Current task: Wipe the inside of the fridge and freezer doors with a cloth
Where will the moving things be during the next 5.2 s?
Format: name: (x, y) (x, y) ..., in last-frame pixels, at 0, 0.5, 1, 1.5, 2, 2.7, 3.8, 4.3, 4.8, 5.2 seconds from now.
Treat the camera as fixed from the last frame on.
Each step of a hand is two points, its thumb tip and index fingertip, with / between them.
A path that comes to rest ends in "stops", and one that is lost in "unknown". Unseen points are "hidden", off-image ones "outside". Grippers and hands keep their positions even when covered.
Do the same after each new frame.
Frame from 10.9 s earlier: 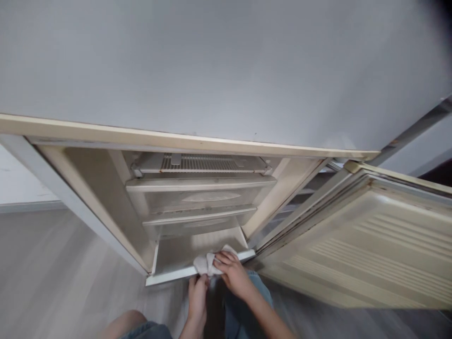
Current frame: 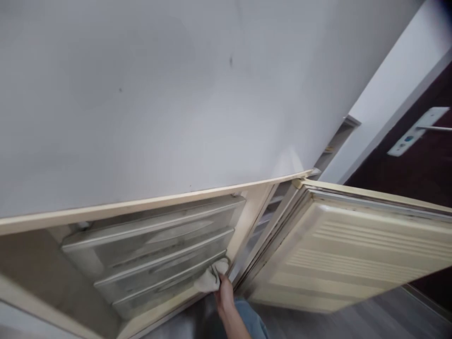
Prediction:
white cloth: hidden hidden (297, 290) outside outside (379, 166) hidden hidden (431, 261) (328, 219)
cream ribbed freezer door: (339, 250) (339, 250) (339, 250) (328, 250) (336, 258) (451, 332) outside (407, 335) (420, 336) outside

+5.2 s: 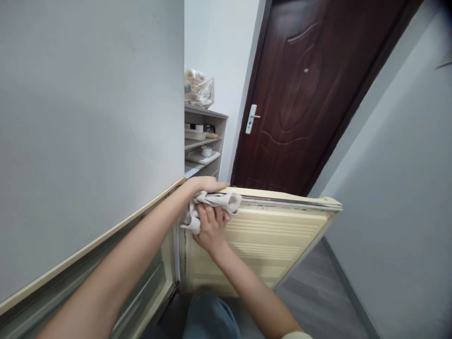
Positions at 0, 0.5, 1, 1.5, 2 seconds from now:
white cloth: (210, 204) (317, 208) (207, 211) (271, 221) (259, 216)
cream ribbed freezer door: (250, 243) (243, 239) (242, 236) (243, 237) hidden
right hand: (193, 224)/(195, 203) (298, 213)/(309, 205) (176, 237)/(190, 210) (258, 227)/(275, 218) (248, 220)/(268, 214)

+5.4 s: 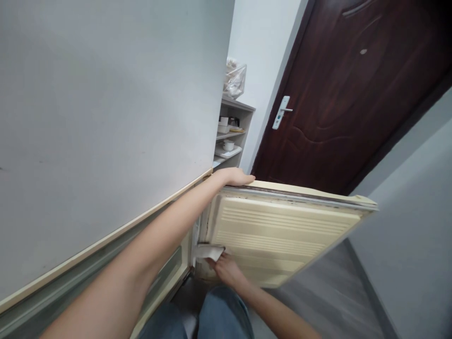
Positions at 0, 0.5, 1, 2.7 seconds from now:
white cloth: (210, 252) (242, 222) (236, 258) (285, 238)
cream ribbed freezer door: (274, 235) (274, 235) (271, 235) (258, 231)
right hand: (214, 262)/(206, 260) (235, 236)/(230, 223) (244, 265)/(234, 261) (282, 233)/(297, 224)

